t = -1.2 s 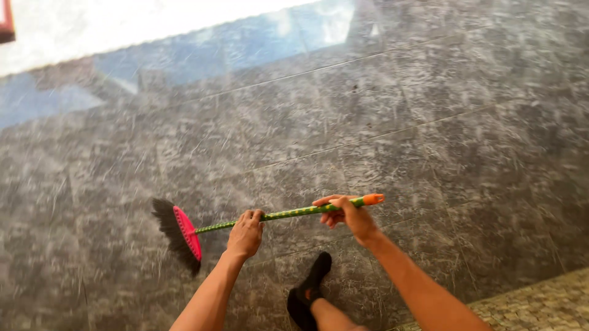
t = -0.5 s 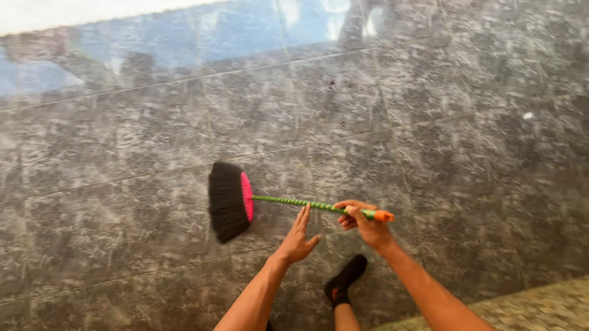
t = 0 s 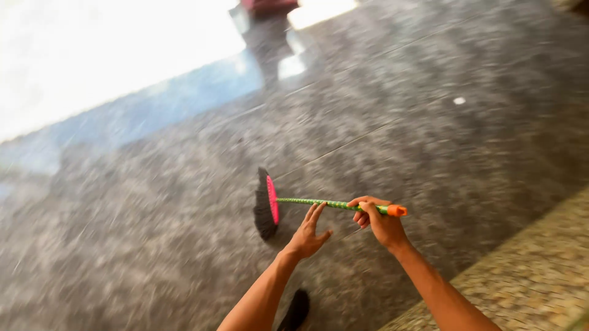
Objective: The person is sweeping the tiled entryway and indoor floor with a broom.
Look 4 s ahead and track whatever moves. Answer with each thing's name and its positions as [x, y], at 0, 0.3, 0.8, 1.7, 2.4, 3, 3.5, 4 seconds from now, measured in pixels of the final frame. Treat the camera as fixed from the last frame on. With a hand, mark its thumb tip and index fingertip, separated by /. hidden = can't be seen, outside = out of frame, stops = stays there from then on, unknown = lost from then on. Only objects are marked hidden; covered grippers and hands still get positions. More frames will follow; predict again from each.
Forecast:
broom with green handle, pink head and black bristles: [318, 202] [424, 149] [563, 93] outside outside outside outside outside
left hand: [332, 233]/[323, 201] [400, 186]/[400, 151] [513, 103]/[526, 70] outside outside outside outside outside
right hand: [364, 201]/[351, 205] [496, 155]/[470, 156] outside outside outside outside outside outside

